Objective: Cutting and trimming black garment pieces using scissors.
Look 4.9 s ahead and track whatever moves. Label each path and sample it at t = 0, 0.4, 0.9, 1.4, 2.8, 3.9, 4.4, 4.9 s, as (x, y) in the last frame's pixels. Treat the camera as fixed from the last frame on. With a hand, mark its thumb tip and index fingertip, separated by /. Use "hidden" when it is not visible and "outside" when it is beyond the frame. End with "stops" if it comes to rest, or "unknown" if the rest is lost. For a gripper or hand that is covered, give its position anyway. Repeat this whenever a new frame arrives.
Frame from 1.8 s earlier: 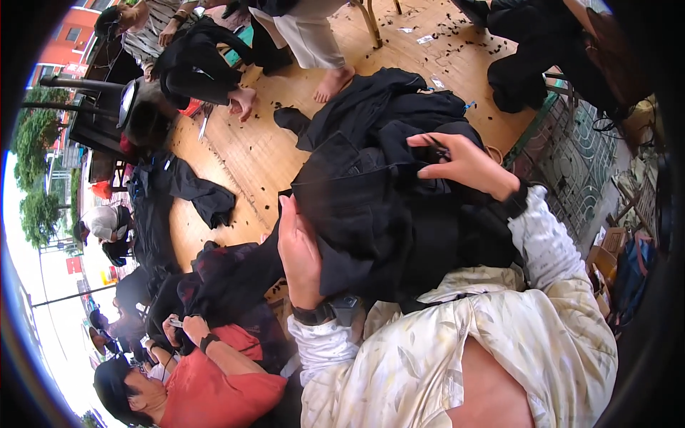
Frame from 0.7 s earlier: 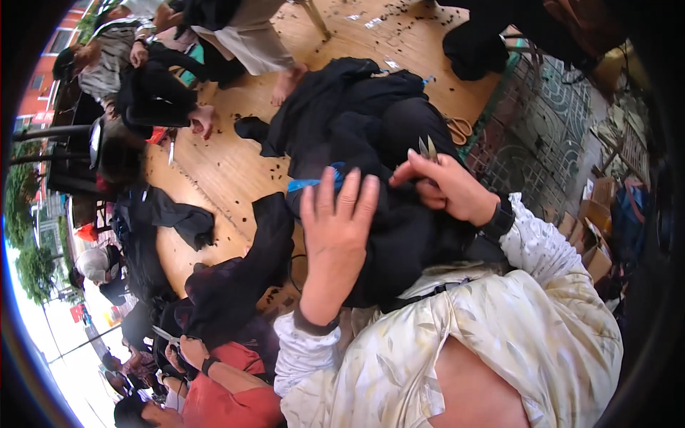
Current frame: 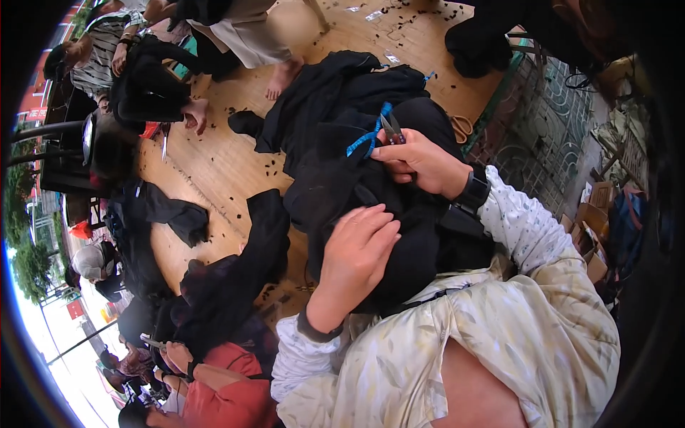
black trousers with blue ribbon tie: (369, 203) (365, 216) (367, 212) (372, 237) (380, 259) (374, 271) stops
purple-handled thread snips: (393, 132) (402, 131) (427, 152) (408, 181) (388, 189) (352, 220) (348, 217) (348, 213)
left hand: (391, 234)/(396, 222) (311, 186)/(313, 179) (345, 179)/(351, 177) (344, 227)/(342, 209) (354, 218)/(350, 211) (331, 217)/(331, 220) stops
right hand: (374, 152)/(381, 149) (389, 154)/(392, 148) (412, 190)/(397, 168) (391, 198)/(392, 196) (372, 198)/(369, 210) (357, 226)/(369, 222) (361, 222)/(366, 217) (357, 218)/(364, 213)

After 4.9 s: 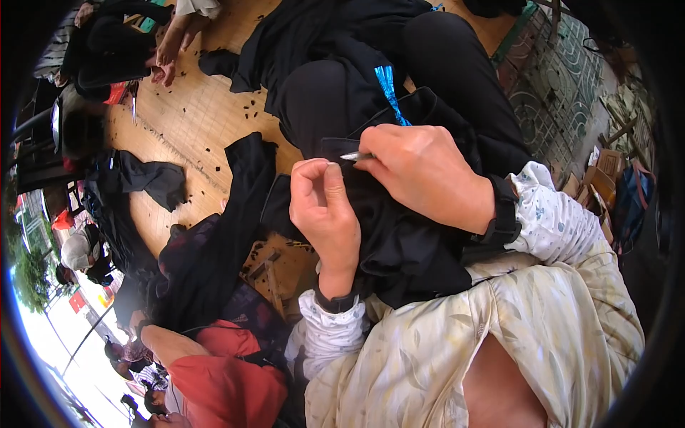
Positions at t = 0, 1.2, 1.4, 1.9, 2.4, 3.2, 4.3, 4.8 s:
black trousers with blue ribbon tie: (401, 235) (388, 220) (389, 221) (378, 212) (396, 201) (445, 138) (506, 248) (441, 129)
purple-handled thread snips: (359, 156) (374, 144) (370, 152) (395, 120) (434, 87) outside hidden hidden
left hand: (334, 164)/(334, 168) (338, 163)/(338, 148) (333, 160)/(339, 148) (236, 196)/(238, 184) (381, 208)/(317, 166) (425, 185)/(410, 157) (114, 231)/(54, 176) (364, 172)/(374, 164)
right hand: (371, 162)/(382, 155) (374, 159)/(378, 144) (368, 168)/(371, 147) (368, 140)/(373, 115) (401, 103)/(399, 86) outside (593, 263)/(599, 265) (563, 144)/(550, 128)

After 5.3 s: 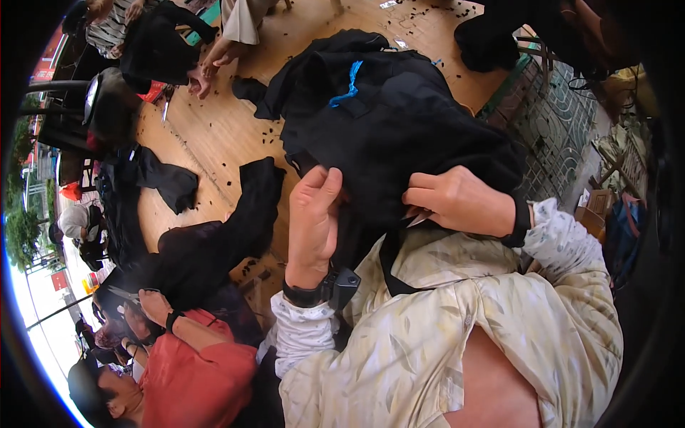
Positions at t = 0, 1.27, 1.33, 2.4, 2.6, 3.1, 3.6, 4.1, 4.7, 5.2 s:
black trousers with blue ribbon tie: (396, 144) (391, 147) (392, 147) (408, 156) (411, 154) (398, 156) (398, 165) (407, 162) (388, 184) (383, 190)
purple-handled thread snips: (421, 216) (432, 162) (432, 159) (533, 107) (529, 107) (494, 140) (488, 175) (544, 125) (402, 140) (417, 133)
left hand: (334, 169)/(341, 177) (350, 178)/(352, 184) (349, 178)/(353, 182) (352, 177)/(359, 166) (349, 181)/(358, 172) (331, 190)/(329, 167) (308, 104)/(295, 99) (325, 103)/(338, 110) (323, 117)/(340, 126) (302, 132)/(309, 127)
right hand: (423, 212)/(427, 205) (411, 188)/(418, 189) (412, 186)/(419, 187) (518, 99)/(524, 100) (517, 104)/(522, 104) (474, 160)/(475, 136) (477, 184)/(482, 164) (509, 133)/(509, 117) (373, 166)/(382, 165) (389, 158)/(396, 167)

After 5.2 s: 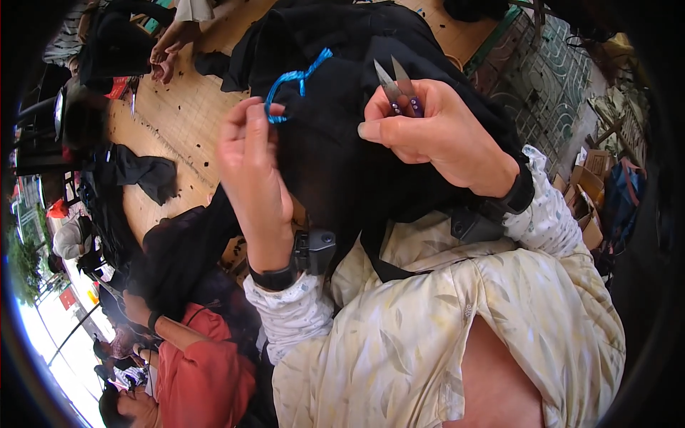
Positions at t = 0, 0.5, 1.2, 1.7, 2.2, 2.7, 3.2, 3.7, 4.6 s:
black trousers with blue ribbon tie: (364, 166) (373, 164) (369, 135) (350, 121) (353, 124) (355, 100) (350, 129) (354, 126) (346, 122)
purple-handled thread snips: (402, 94) (415, 92) (367, 92) (362, 81) (336, 57) (319, 51) (306, 46) (308, 25) (366, 81)
left hand: (256, 107)/(266, 99) (328, 124)/(325, 118) (345, 120)/(336, 119) (340, 113)/(332, 112) (307, 96)/(299, 84) (317, 111)/(313, 110) (293, 131)/(297, 131) (274, 118)/(277, 122) (318, 112)/(292, 87)
right hand: (368, 130)/(377, 139) (373, 119)/(380, 123) (361, 83)/(348, 100) (353, 66)/(344, 85) (311, 33)/(305, 60) (335, 55)/(342, 48) (316, 60)/(313, 44) (304, 32)/(304, 15) (350, 91)/(343, 104)

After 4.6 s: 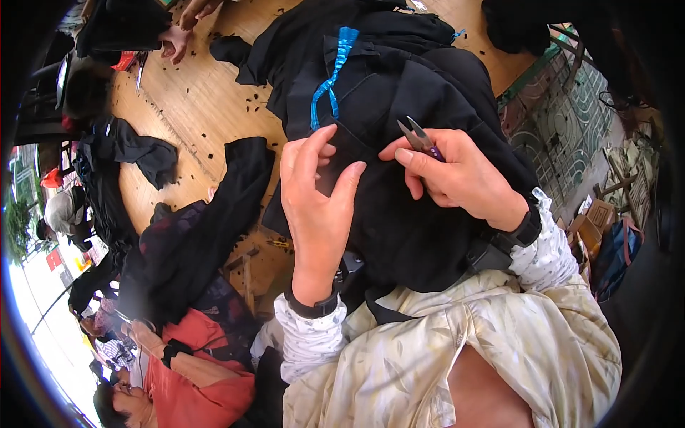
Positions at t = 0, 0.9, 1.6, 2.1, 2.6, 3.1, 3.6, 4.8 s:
black trousers with blue ribbon tie: (391, 187) (389, 194) (387, 209) (390, 209) (386, 196) (402, 161) (405, 190) (384, 137)
purple-handled thread snips: (422, 143) (416, 157) (390, 187) (387, 184) (383, 183) (463, 173) (522, 167) hidden
left hand: (360, 165)/(335, 130) (332, 163)/(330, 163) (340, 182)/(335, 180) (349, 186)/(345, 184) (336, 188)/(337, 184) (256, 148)/(251, 143) (254, 186)/(241, 176) (360, 219)/(349, 250)
right hand: (404, 155)/(390, 161) (408, 144)/(390, 164) (378, 164)/(377, 206) (374, 161)/(373, 203) (375, 164)/(376, 202) (381, 229)/(375, 231) (500, 187)/(515, 149) (383, 61)/(385, 50)

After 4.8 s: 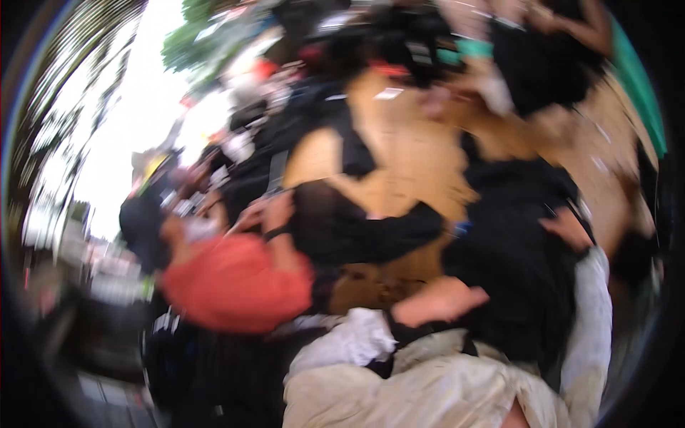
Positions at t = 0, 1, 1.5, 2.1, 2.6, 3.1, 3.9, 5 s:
black trousers with blue ribbon tie: (514, 267) (648, 263) hidden (537, 283) (554, 299) (573, 290) (560, 268) (585, 259)
purple-handled thread snips: hidden hidden hidden (601, 324) (596, 355) (628, 327) hidden hidden
left hand: (483, 294)/(457, 312) (554, 399)/(620, 358) (484, 264)/(511, 245) (461, 228)/(464, 209) (505, 306)/(528, 285) (480, 218)/(489, 215) (510, 319)/(523, 280) (493, 175)/(498, 171)

